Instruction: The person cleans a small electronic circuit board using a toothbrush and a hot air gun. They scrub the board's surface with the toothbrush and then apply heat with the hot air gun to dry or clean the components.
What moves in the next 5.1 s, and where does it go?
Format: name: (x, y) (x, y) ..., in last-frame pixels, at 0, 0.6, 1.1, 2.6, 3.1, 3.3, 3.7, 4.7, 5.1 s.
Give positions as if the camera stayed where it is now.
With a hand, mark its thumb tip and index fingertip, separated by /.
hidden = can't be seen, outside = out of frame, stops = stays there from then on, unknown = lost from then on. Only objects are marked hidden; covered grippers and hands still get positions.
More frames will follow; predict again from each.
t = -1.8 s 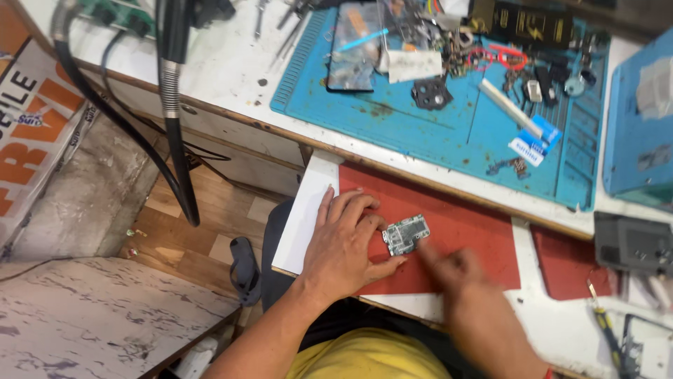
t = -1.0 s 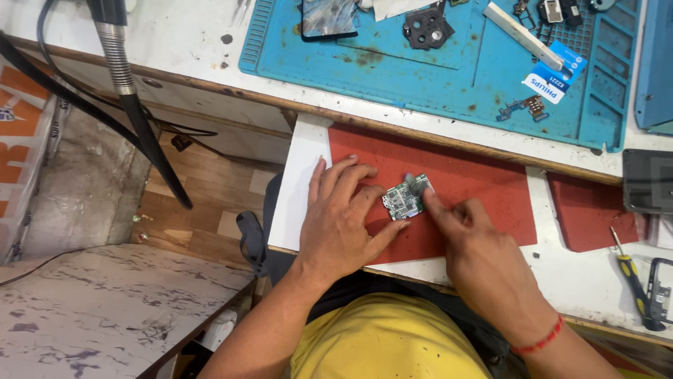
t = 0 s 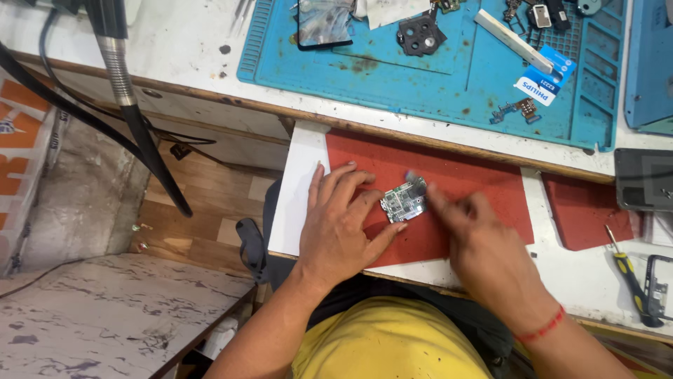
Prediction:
purple and teal toothbrush: (420, 182) (407, 210) (423, 193) (412, 201) (403, 196) (433, 185) (416, 200) (427, 179) (426, 179)
right hand: (462, 231)/(430, 184) (447, 253)/(416, 213) (462, 243)/(430, 190) (459, 247)/(417, 194) (450, 241)/(412, 193) (474, 244)/(437, 192) (464, 249)/(422, 197) (463, 226)/(437, 175) (467, 225)/(439, 173)

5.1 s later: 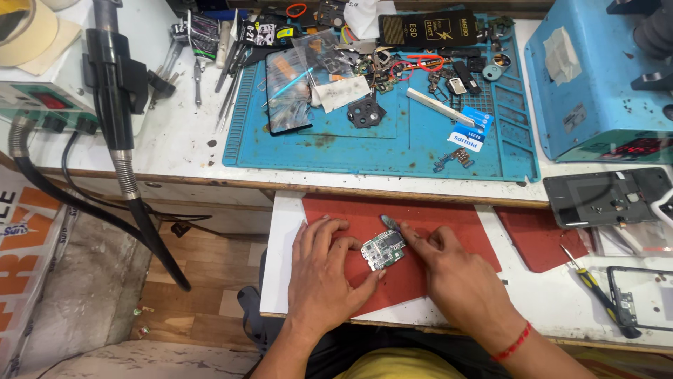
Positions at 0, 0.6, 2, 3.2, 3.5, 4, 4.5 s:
purple and teal toothbrush: (395, 226) (394, 253) (377, 252) (402, 236) (386, 261) stops
right hand: (438, 263)/(405, 221) (440, 303)/(404, 247) (432, 294)/(389, 251) (445, 287)/(414, 238) (427, 303)/(392, 262) (437, 297)/(397, 256) (433, 297)/(393, 254)

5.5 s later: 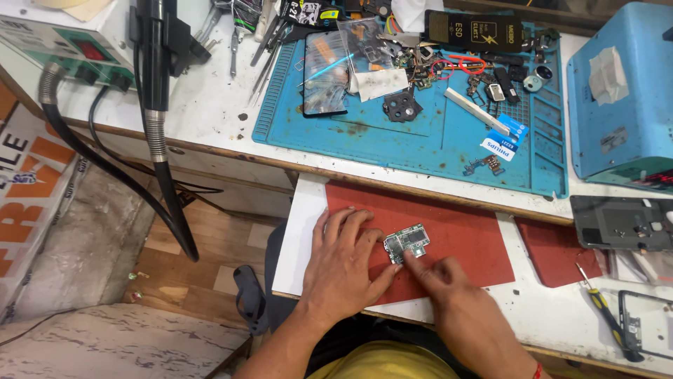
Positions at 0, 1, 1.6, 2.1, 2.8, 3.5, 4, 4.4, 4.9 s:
purple and teal toothbrush: (402, 252) (407, 248) (403, 252) (414, 244) (403, 254) (412, 260) (395, 258) (397, 244) (410, 247)
right hand: (442, 296)/(408, 248) (451, 293)/(413, 243) (450, 300)/(410, 248) (454, 291)/(421, 239) (440, 297)/(408, 253) (451, 303)/(416, 253) (437, 298)/(402, 254) (439, 289)/(404, 240) (450, 292)/(413, 242)

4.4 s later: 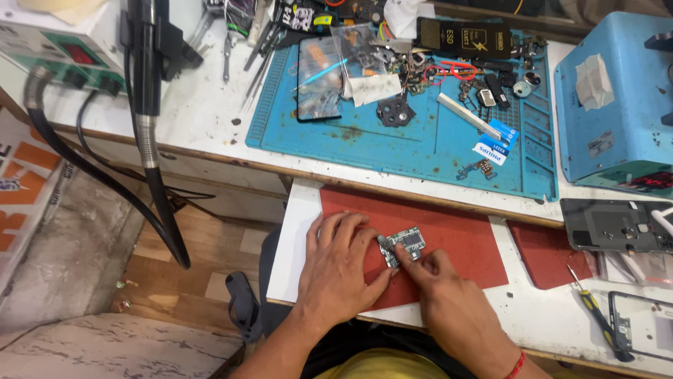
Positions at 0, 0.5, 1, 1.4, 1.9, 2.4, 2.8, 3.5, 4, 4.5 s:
purple and teal toothbrush: (392, 246) (406, 250) (403, 259) (408, 249) (406, 251) (472, 243) (494, 235) (499, 239) stops
black hot air gun with hose: (146, 57) (146, 57) (146, 57) (146, 57) (146, 57) (146, 57) (132, 45) (398, 278) (334, 285) (330, 275)
left hand: (391, 275)/(372, 234) (392, 272)/(374, 234) (392, 272)/(374, 234) (393, 273)/(376, 236) (395, 273)/(378, 237) (306, 205)/(282, 176) (156, 99)/(127, 86) (350, 314)/(321, 311) (339, 252)/(347, 243) (344, 246)/(349, 240)
right hand: (435, 291)/(400, 243) (445, 294)/(409, 244) (440, 303)/(413, 258) (449, 293)/(415, 242) (447, 293)/(414, 244) (486, 262)/(485, 242) (484, 257)/(490, 238) (389, 290)/(408, 247) (408, 269)/(419, 232) (420, 261)/(412, 227)

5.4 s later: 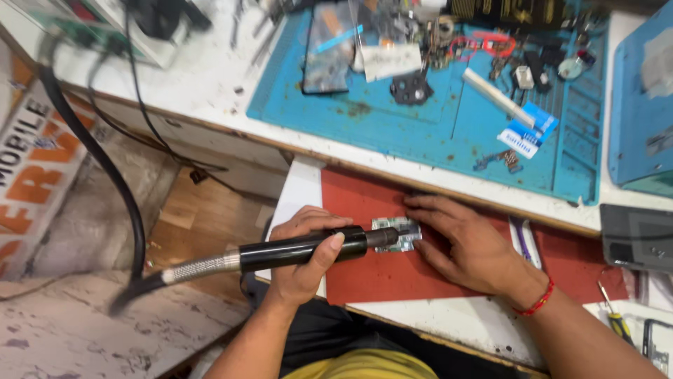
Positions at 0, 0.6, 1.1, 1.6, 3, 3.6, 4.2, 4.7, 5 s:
black hot air gun with hose: (311, 248) (310, 234) (306, 241) (312, 251) (311, 237) (302, 245) (309, 254) (302, 235) (310, 242)
left hand: (340, 239)/(344, 223) (331, 225)/(337, 212) (330, 224)/(336, 219) (347, 233)/(349, 221) (329, 217)/(330, 207) (332, 221)/(334, 212) (350, 236)/(350, 222) (328, 225)/(329, 212) (341, 235)/(345, 224)

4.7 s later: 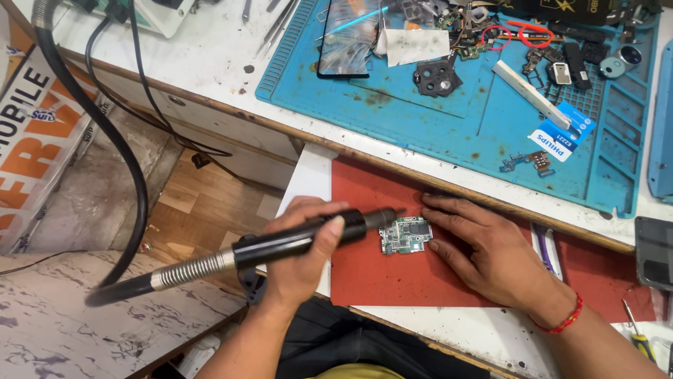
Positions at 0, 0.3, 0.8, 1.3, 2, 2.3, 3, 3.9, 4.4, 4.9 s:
black hot air gun with hose: (307, 237) (314, 243) (324, 252) (314, 248) (320, 254) (298, 250) (295, 249) (307, 255) (308, 257) (306, 249)
left hand: (337, 224)/(340, 210) (350, 236)/(356, 224) (363, 251)/(367, 233) (350, 242)/(355, 226) (355, 248)/(359, 233) (333, 241)/(338, 227) (327, 235)/(327, 220) (343, 253)/(345, 234) (347, 257)/(347, 234) (342, 237)/(334, 216)

